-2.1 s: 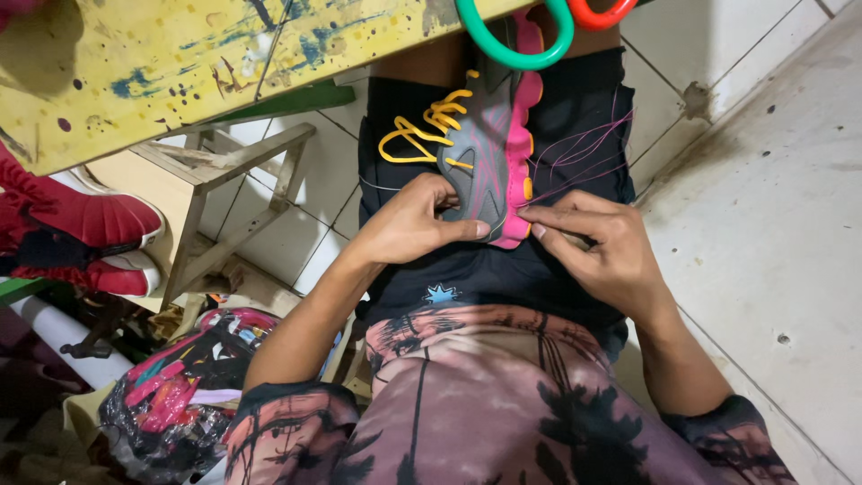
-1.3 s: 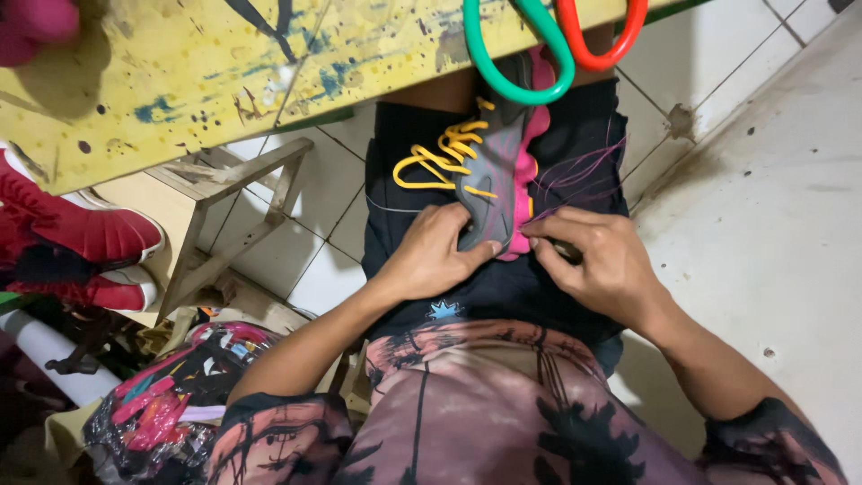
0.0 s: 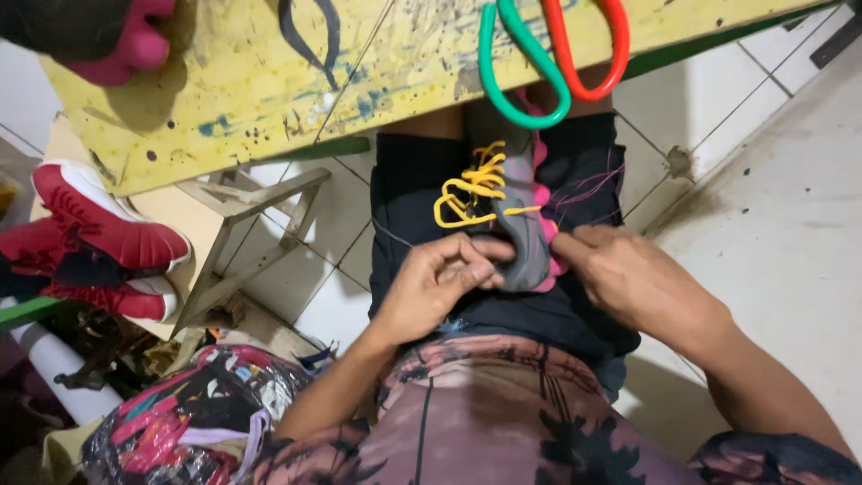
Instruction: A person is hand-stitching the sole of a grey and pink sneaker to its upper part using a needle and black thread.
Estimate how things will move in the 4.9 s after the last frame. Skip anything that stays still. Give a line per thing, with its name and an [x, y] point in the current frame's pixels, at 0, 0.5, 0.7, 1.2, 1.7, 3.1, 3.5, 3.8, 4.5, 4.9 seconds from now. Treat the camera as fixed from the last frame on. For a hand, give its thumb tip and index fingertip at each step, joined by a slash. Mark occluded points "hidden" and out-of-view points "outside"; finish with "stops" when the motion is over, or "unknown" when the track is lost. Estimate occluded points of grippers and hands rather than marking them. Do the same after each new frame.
grey thread: [392, 236] [399, 238] [401, 239] [400, 238] [401, 235] [378, 250] [399, 239] [406, 235] [402, 228] [401, 226]
left hand: [488, 268]/[482, 278] [498, 256]/[497, 260] [497, 257]/[498, 262] [487, 265]/[501, 269] [494, 259]/[494, 265] [483, 253]/[487, 257] [509, 254]/[505, 257] [504, 253]/[513, 251] [493, 247]/[496, 252] [496, 245]/[503, 244]
right hand: [592, 269]/[572, 262] [562, 269]/[549, 252] [567, 267]/[541, 243] [542, 268]/[541, 272] [554, 280]/[541, 270] [582, 254]/[564, 256] [579, 258]/[546, 239] [577, 262]/[549, 235] [553, 253]/[550, 255] [569, 248]/[552, 239]

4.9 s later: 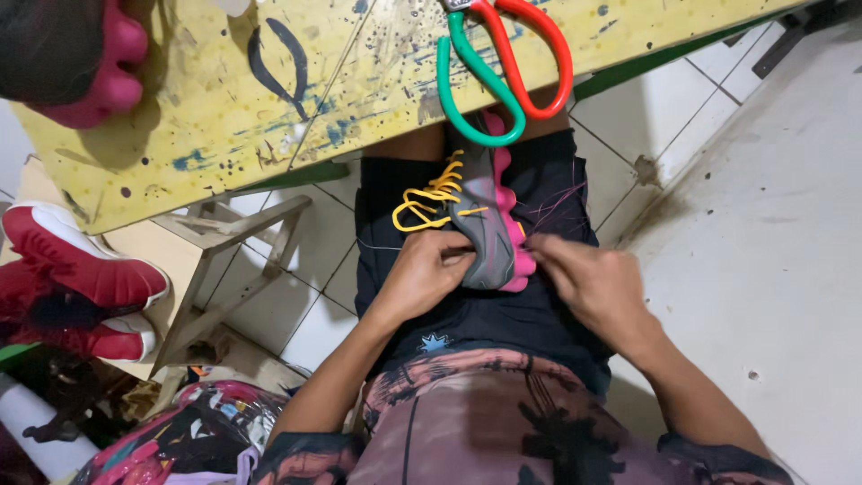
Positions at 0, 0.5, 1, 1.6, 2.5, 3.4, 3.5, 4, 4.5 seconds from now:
pink thread: [555, 207] [554, 209] [547, 216] [621, 235] [522, 258] [545, 197] [545, 195] [545, 196] [552, 244]
grey thread: [380, 247] [379, 248] [377, 249] [376, 249] [417, 259] [373, 259] [377, 258] [398, 251] [421, 244]
left hand: [472, 259]/[479, 258] [468, 254]/[457, 270] [464, 251]/[456, 270] [462, 252]/[454, 268] [363, 273]/[386, 256] [464, 261]/[468, 268] [464, 264]/[466, 270] [461, 263]/[476, 263] [378, 222]/[382, 252]
right hand: [542, 257]/[525, 250] [564, 259]/[557, 263] [545, 250]/[537, 241] [759, 321]/[778, 269] [494, 281]/[540, 280] [500, 283]/[526, 270] [498, 283]/[525, 275] [495, 284]/[520, 273] [592, 236]/[595, 214]

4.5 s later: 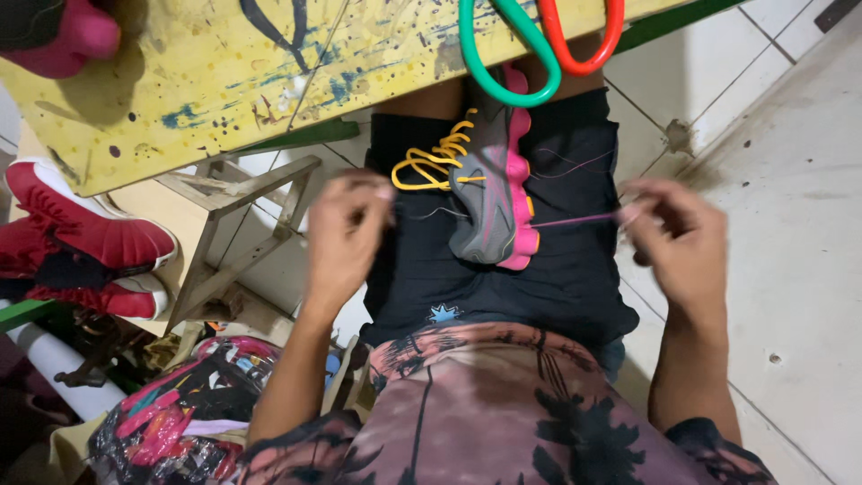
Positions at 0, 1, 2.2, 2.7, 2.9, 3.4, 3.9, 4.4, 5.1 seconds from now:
stitching awl needle: hidden [574, 271] [574, 257] [559, 255] [553, 255] [535, 252] [544, 238] hidden hidden
pink thread: [576, 220] [571, 194] stops
grey thread: [434, 213] [404, 195] [404, 195] [404, 195] [404, 195] [404, 195] [404, 195] [386, 191] [393, 209]
left hand: [388, 190]/[391, 223] [488, 256]/[478, 249] [490, 259]/[486, 250] [492, 254]/[481, 254] [490, 252]/[475, 256] [487, 253]/[474, 256] [491, 257]/[487, 245] [489, 225]/[491, 211] [495, 232]/[497, 237]
right hand: [622, 212]/[627, 188] [539, 256]/[526, 243] [544, 250]/[528, 240] [538, 251]/[521, 247] [530, 248]/[520, 248] [521, 249]/[521, 251] [528, 249]/[528, 240] [602, 241]/[563, 222] [569, 241]/[542, 213]

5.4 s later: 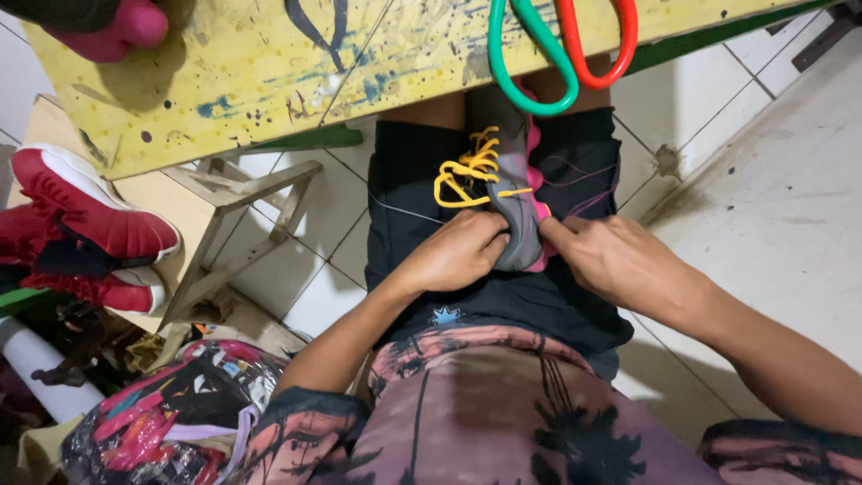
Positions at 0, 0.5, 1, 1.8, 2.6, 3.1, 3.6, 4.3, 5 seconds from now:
stitching awl needle: hidden hidden hidden [594, 296] [671, 302] [726, 306] hidden hidden hidden
pink thread: [587, 199] [587, 199] [587, 199] [599, 202] [591, 207] [616, 246] [602, 231] stops
grey thread: [407, 212] [402, 213] [402, 212] [405, 208] [407, 208] [406, 209] [407, 206] [435, 243] hidden
left hand: [508, 237]/[508, 245] [500, 241]/[498, 249] [496, 240]/[507, 249] [507, 238]/[501, 247] [499, 234]/[486, 251] [493, 234]/[490, 248] [486, 243]/[479, 248] [397, 244]/[399, 260] [485, 245]/[479, 254]
right hand: [577, 256]/[545, 217] [560, 253]/[540, 233] [555, 255]/[547, 250] [596, 254]/[584, 259] [568, 237]/[554, 224] [687, 259]/[671, 274] [786, 217]/[822, 180] [532, 265]/[566, 290] [522, 268]/[545, 263]

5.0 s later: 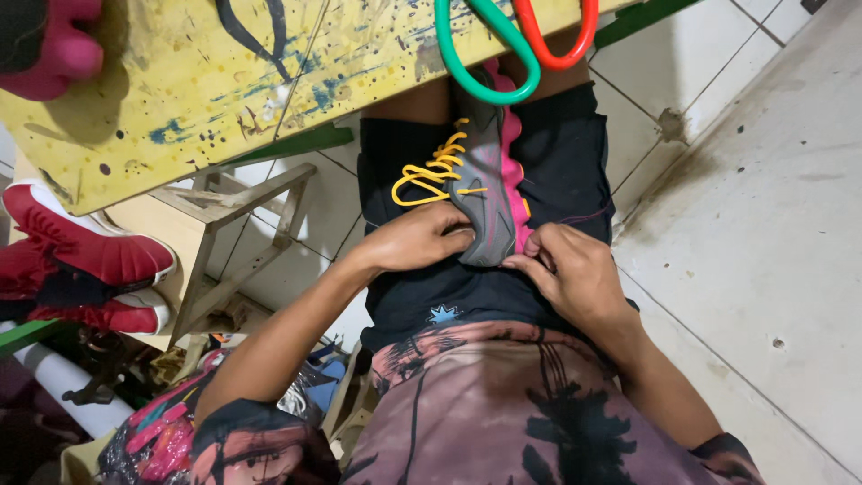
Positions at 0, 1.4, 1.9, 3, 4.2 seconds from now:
stitching awl needle: hidden [624, 230] hidden [573, 267] [548, 256]
pink thread: [582, 217] [571, 232] [567, 224] stops
left hand: [471, 238]/[466, 247] [498, 280]/[475, 247] [499, 258]/[477, 263] [496, 263]/[480, 259] [496, 256]/[480, 252]
right hand: [508, 260]/[531, 253] [636, 190]/[653, 194] [610, 246]/[602, 204] [541, 254]/[522, 246] [532, 249]/[521, 244]

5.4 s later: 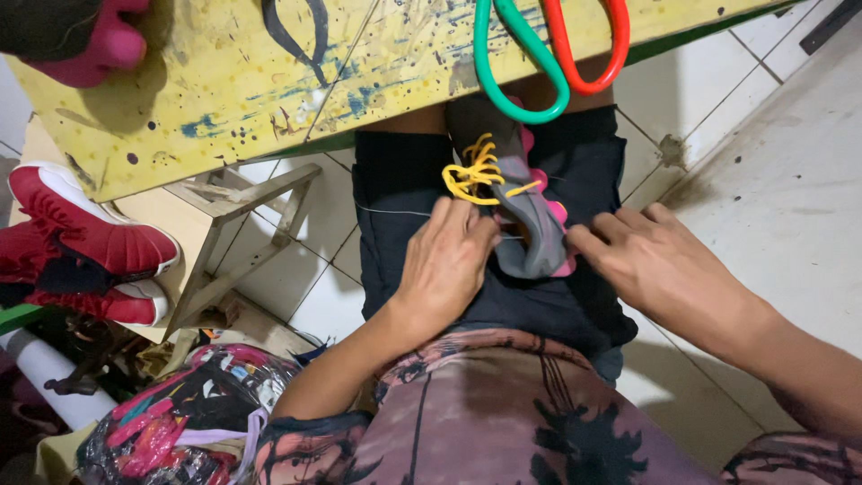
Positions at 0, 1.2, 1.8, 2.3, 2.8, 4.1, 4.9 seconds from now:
grey and pink sneaker with yellow laces: [519, 195] [515, 198] [516, 200] [526, 199] [526, 201] [524, 198] [497, 198]
pink thread: [580, 238] [580, 238] [580, 238] [609, 238] [602, 238] [596, 228] [580, 252]
grey thread: [393, 212] [407, 225] [408, 223] [406, 222] [405, 216] [401, 215] [412, 213]
left hand: [491, 236]/[481, 238] [519, 254]/[519, 260] [511, 255]/[517, 270] [518, 250]/[501, 263] [508, 248]/[488, 264] [511, 234]/[499, 255] [456, 251]/[476, 234]
right hand: [618, 255]/[590, 252] [595, 267]/[561, 244] [581, 268]/[567, 259] [639, 239]/[654, 222] [641, 269]/[623, 282] [610, 258]/[620, 268] [571, 255]/[609, 264]

